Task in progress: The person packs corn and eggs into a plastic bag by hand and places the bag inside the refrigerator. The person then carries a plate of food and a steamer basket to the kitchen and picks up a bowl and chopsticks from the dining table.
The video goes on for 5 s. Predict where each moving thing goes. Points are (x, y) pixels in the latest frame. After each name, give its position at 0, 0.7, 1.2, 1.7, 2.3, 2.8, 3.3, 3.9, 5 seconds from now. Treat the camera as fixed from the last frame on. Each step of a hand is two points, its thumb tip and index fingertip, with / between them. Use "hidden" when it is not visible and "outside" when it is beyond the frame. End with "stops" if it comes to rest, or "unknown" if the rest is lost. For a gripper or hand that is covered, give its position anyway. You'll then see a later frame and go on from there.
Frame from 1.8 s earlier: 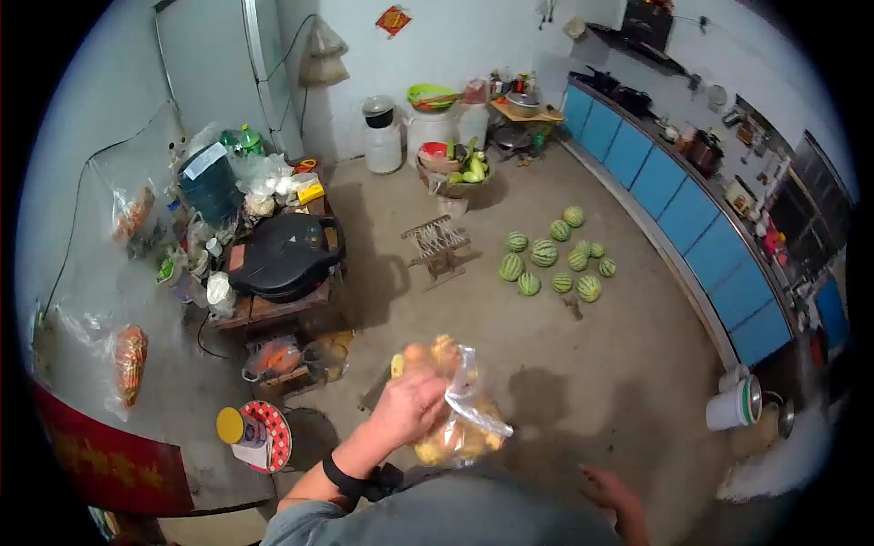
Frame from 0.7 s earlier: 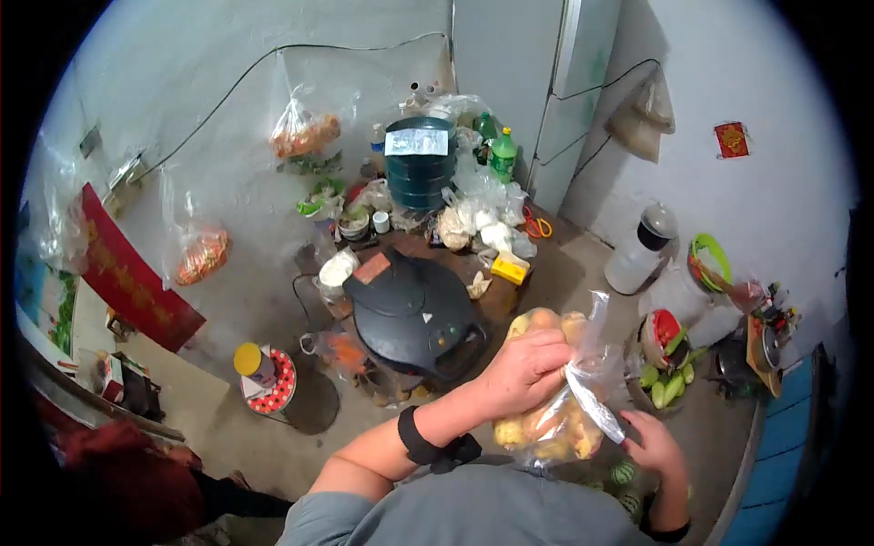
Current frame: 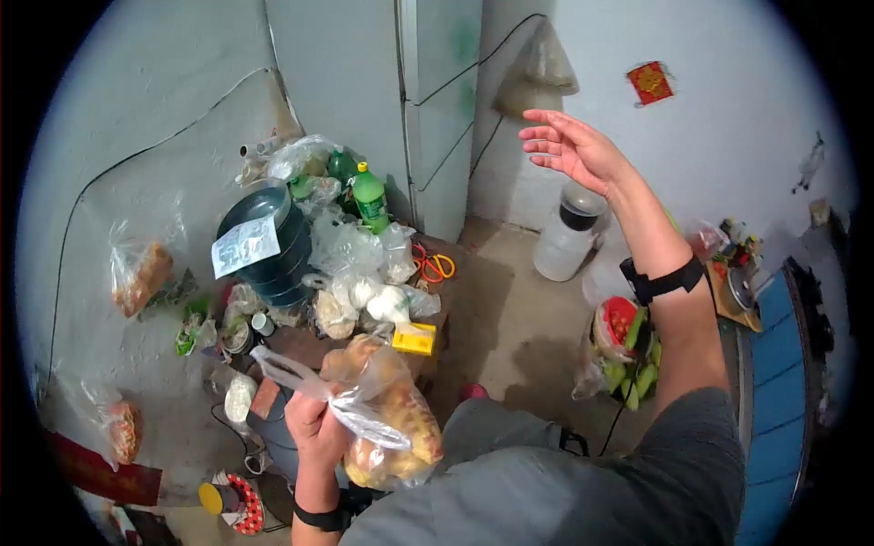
clear plastic bag of corn and eggs: (386, 416) (432, 261) (464, 260) (502, 221) (443, 166) (428, 203) (474, 195) (477, 172) (495, 80)
upper refrigerator door: (445, 38) (445, 38) (445, 38) (445, 38) (445, 38) (445, 38) (447, 23) (547, 12) (549, 10)
left hand: (343, 395)/(345, 392) (403, 246)/(406, 246) (443, 242)/(445, 243) (481, 192)/(482, 191) (426, 167)/(425, 169) (411, 195)/(395, 193) (464, 203)/(463, 202) (459, 173)/(459, 170) (477, 69)/(477, 66)
right hand: (552, 121)/(528, 122) (619, 265)/(612, 265) (639, 292)/(633, 289) (669, 304)/(664, 299) (545, 159)/(536, 158) (455, 54)/(446, 52) (406, 88)/(399, 82) (555, 93)/(557, 92) (605, 90)/(604, 91)

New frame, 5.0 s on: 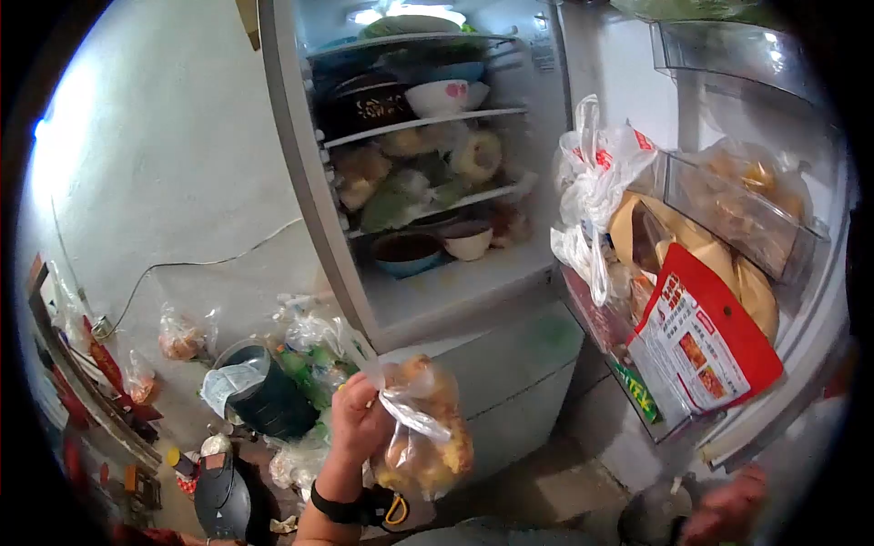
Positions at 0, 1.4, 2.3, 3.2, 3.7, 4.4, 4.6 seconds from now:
clear plastic bag of corn and eggs: (421, 426) (497, 251) (508, 142) (502, 273) (497, 249) (489, 248) (482, 246)
left hand: (393, 393)/(396, 386) (461, 312)/(446, 243) (383, 155)/(394, 138) (427, 272)/(434, 270) (470, 250)/(477, 255) (473, 250)/(470, 243) (470, 245)/(461, 239)
right hand: (703, 502)/(709, 495) (553, 271)/(509, 256) (564, 141)/(519, 120) (542, 268)/(513, 266) (542, 250)/(511, 247) (535, 255)/(515, 247) (534, 255)/(515, 246)

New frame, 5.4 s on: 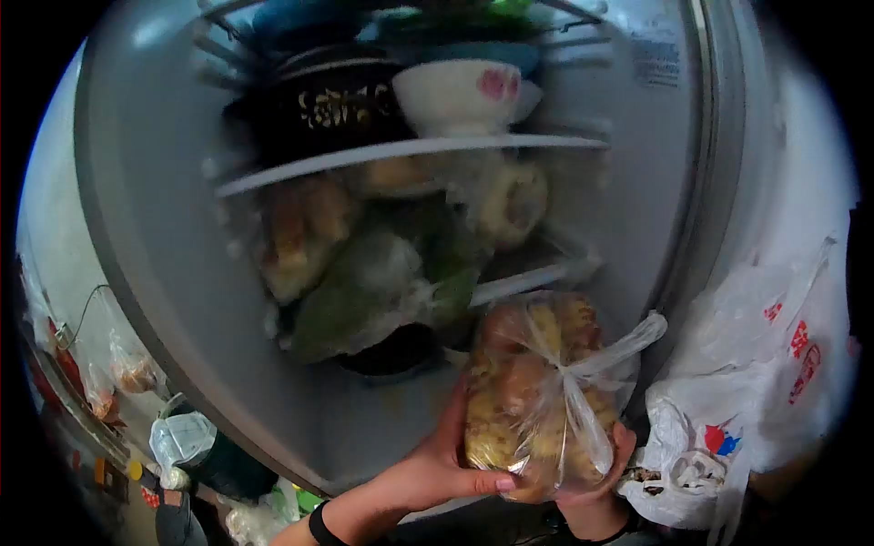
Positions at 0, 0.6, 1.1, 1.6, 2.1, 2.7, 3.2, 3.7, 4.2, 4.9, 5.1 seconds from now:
clear plastic bag of corn and eggs: (544, 396) (627, 302) (625, 318) (630, 315) (643, 328) (656, 330) (645, 331) (639, 334) (640, 338) (636, 338) (594, 289)
white bowl with pink flowers: (457, 98) (457, 98) (467, 100) (459, 99) (463, 98) (498, 391) (381, 431) (468, 375) (506, 268) (501, 265) (464, 291)
left hand: (505, 476)/(470, 371) (492, 255)/(468, 198) (440, 135)/(439, 61) (423, 122)/(424, 68) (425, 141)/(403, 59) (461, 428)/(470, 393) (366, 472)/(367, 450) (442, 422)/(444, 385) (489, 297)/(502, 253) (485, 307)/(495, 249) (459, 337)/(436, 237)
right hand: (614, 428)/(564, 393) (713, 362)/(666, 280) (727, 375)/(677, 299) (729, 381)/(689, 316) (729, 367)/(695, 312) (733, 400)/(712, 358) (721, 420)/(707, 385) (720, 406)/(699, 362) (725, 405)/(702, 354) (725, 385)/(688, 320) (710, 335)/(659, 253)

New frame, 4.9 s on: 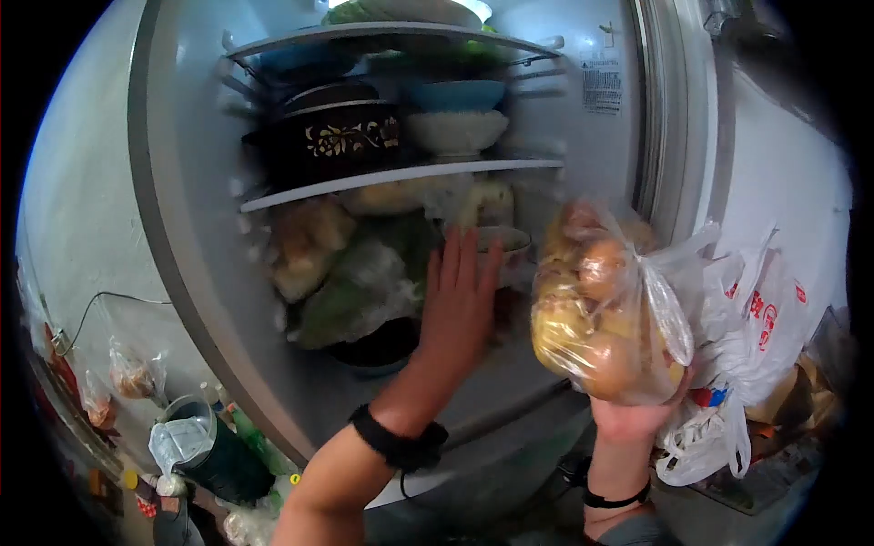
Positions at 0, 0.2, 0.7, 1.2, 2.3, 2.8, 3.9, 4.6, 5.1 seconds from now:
clear plastic bag of corn and eggs: (608, 303) (569, 262) (461, 77) (501, 88) (546, 36) hidden hidden hidden hidden
upper refrigerator door: (765, 218) (765, 218) (765, 218) (765, 218) (765, 218) (765, 218) (676, 439) (458, 435) hidden
white bowl with pink flowers: (497, 254) (476, 262) (476, 262) (476, 262) (476, 262) (476, 262) hidden hidden hidden
left hand: (483, 294)/(491, 244) (466, 311)/(450, 229) (487, 124)/(409, 60) (447, 74)/(453, 47) (502, 125)/(526, 70) outside/(586, 523) unknown
right hand: (691, 341)/(652, 291) (666, 294)/(620, 237) (521, 104)/(493, 85) (513, 121)/(543, 105) (530, 152)/(599, 111) outside/(528, 545) outside outside outside

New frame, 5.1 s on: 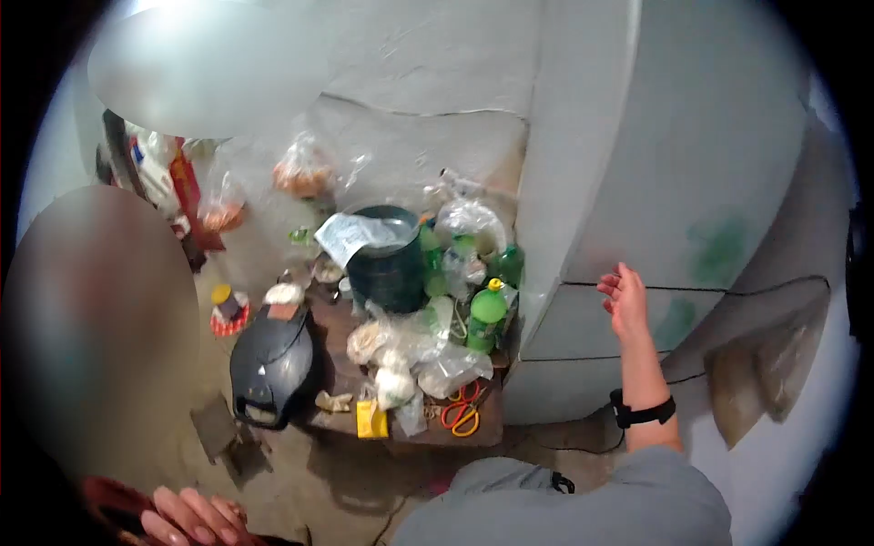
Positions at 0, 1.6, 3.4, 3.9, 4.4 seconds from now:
right hand: (620, 267)/(614, 270) (256, 367)/(255, 359) (86, 384)/(88, 387) unknown

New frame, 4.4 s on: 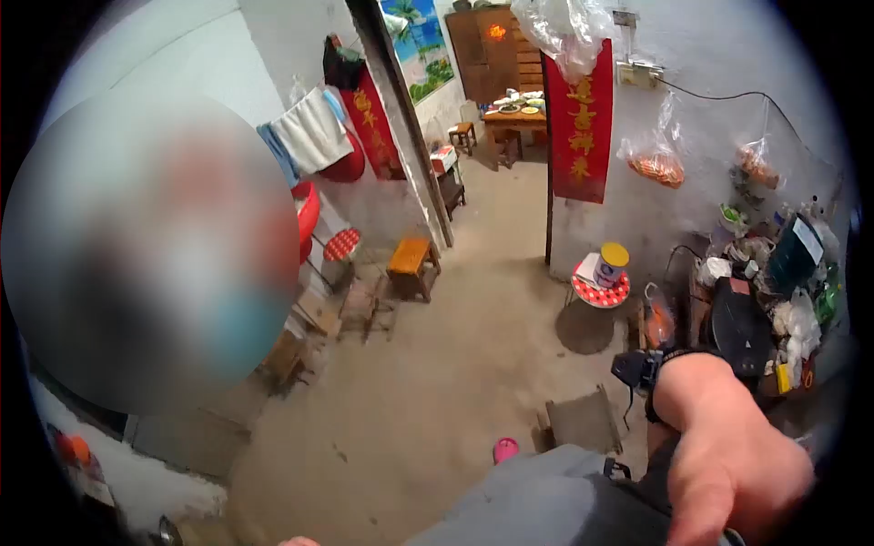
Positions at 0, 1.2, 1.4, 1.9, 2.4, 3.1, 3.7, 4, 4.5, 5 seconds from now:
left hand: outside (412, 344)/(420, 346) (409, 362)/(414, 366) (432, 396)/(437, 405) (507, 385)/(513, 405) (478, 350)/(493, 351) (379, 315)/(380, 319) (367, 312)/(365, 317) (415, 268)/(414, 273) (392, 251)/(398, 251)

